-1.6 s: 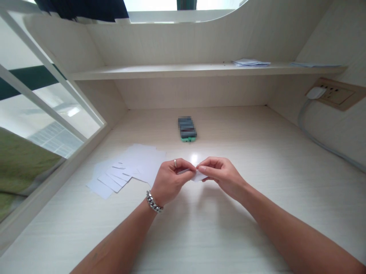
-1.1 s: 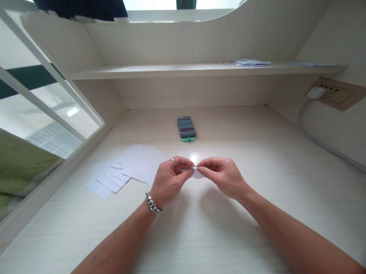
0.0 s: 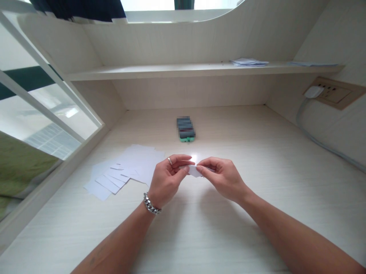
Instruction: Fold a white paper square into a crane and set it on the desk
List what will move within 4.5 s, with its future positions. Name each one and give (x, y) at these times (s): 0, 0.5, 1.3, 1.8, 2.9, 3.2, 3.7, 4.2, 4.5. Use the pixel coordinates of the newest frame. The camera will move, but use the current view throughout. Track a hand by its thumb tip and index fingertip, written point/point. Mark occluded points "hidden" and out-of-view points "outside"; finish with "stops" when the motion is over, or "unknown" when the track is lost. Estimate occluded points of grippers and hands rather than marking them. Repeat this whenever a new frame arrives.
left hand: (193, 167)/(191, 160) (195, 167)/(191, 162) (194, 168)/(190, 166) (192, 165)/(188, 164) (196, 171)/(191, 166) (196, 169)/(195, 170) (193, 169)/(193, 171) (191, 165)/(190, 168) (195, 173)/(197, 176)

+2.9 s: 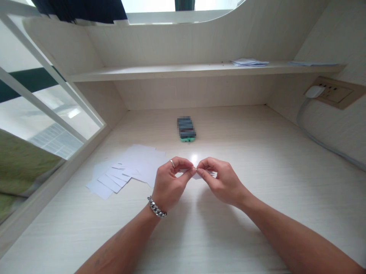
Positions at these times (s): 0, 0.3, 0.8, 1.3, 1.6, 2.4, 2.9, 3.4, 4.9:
folded white paper: (196, 174) (195, 172) (195, 173) (195, 168) (198, 176) (196, 171) (195, 167) (197, 161) (195, 168)
left hand: (196, 170)/(191, 165) (195, 168)/(195, 169) (193, 168)/(193, 171) (191, 165)/(190, 167) (195, 172)/(197, 175) (195, 167)/(193, 169) (197, 170)/(191, 161) (197, 170)/(193, 162) (197, 170)/(193, 167)
right hand: (199, 171)/(197, 174) (198, 169)/(197, 172) (201, 171)/(198, 175) (203, 164)/(200, 166) (200, 171)/(199, 175) (200, 168)/(199, 172) (197, 167)/(196, 171) (197, 166)/(197, 169) (197, 169)/(194, 166)

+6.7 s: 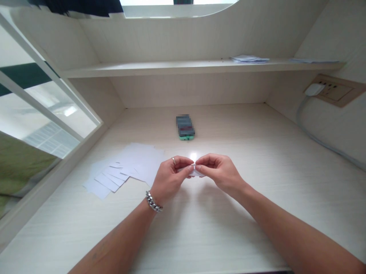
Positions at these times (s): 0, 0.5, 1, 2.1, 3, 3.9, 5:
left hand: (197, 167)/(195, 165) (195, 167)/(191, 164) (199, 173)/(192, 160) (197, 167)/(196, 170) (196, 171)/(198, 175) (195, 175)/(197, 179) (192, 172)/(195, 175)
right hand: (195, 167)/(196, 166) (195, 166)/(196, 164) (198, 164)/(200, 161) (197, 166)/(199, 158) (197, 172)/(197, 162) (199, 172)/(199, 162) (203, 165)/(201, 158)

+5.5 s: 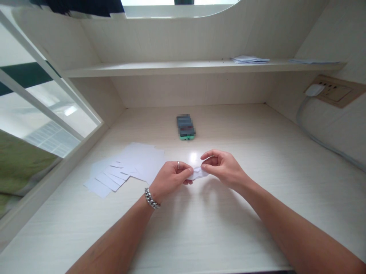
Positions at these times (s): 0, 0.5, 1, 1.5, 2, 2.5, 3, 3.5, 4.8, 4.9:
folded white paper: (197, 172) (192, 158) (196, 161) (195, 168) (195, 172) (196, 173) (194, 170) (196, 169) (193, 168) (193, 167)
left hand: (195, 171)/(196, 177) (189, 159)/(189, 161) (193, 165)/(194, 163) (197, 168)/(196, 166) (196, 171)/(195, 169) (196, 171)/(195, 170) (195, 168)/(193, 162) (195, 168)/(192, 165) (193, 165)/(190, 162) (192, 164)/(190, 161)
right hand: (202, 167)/(201, 160) (203, 160)/(199, 157) (197, 161)/(193, 160) (195, 167)/(195, 168) (195, 171)/(196, 169) (196, 168)/(195, 169) stops

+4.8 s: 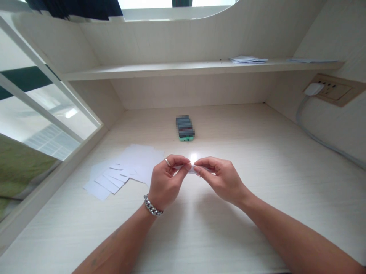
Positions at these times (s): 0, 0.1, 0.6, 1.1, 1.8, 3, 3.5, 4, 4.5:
folded white paper: (192, 169) (192, 168) (194, 168) (193, 171) (194, 174) (196, 183) (197, 172) (197, 161) (196, 162)
left hand: (192, 166)/(189, 164) (191, 165)/(188, 163) (193, 166)/(192, 167) (193, 168)/(193, 169) (194, 170)/(195, 173) (191, 180)/(191, 185) (196, 172)/(196, 176) (195, 166)/(195, 170) (195, 166)/(191, 163)
right hand: (196, 168)/(193, 169) (196, 168)/(194, 169) (198, 168)/(193, 168) (198, 168)/(195, 171) (198, 172)/(195, 176) (201, 176)/(202, 181) (200, 166)/(199, 168) (197, 163)/(196, 165) (197, 162)/(197, 160)

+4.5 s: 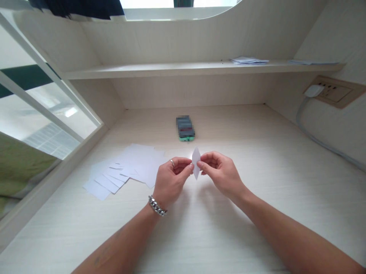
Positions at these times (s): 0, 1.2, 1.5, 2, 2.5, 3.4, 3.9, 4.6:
folded white paper: (196, 163) (195, 161) (196, 161) (195, 159) (196, 160) (194, 160) (198, 154) (197, 158)
left hand: (195, 166)/(192, 164) (195, 167)/(192, 165) (193, 165)/(191, 165) (192, 164)/(191, 163) (192, 164)/(191, 162) (192, 168)/(194, 166) (193, 170)/(202, 162) (201, 170)/(195, 163)

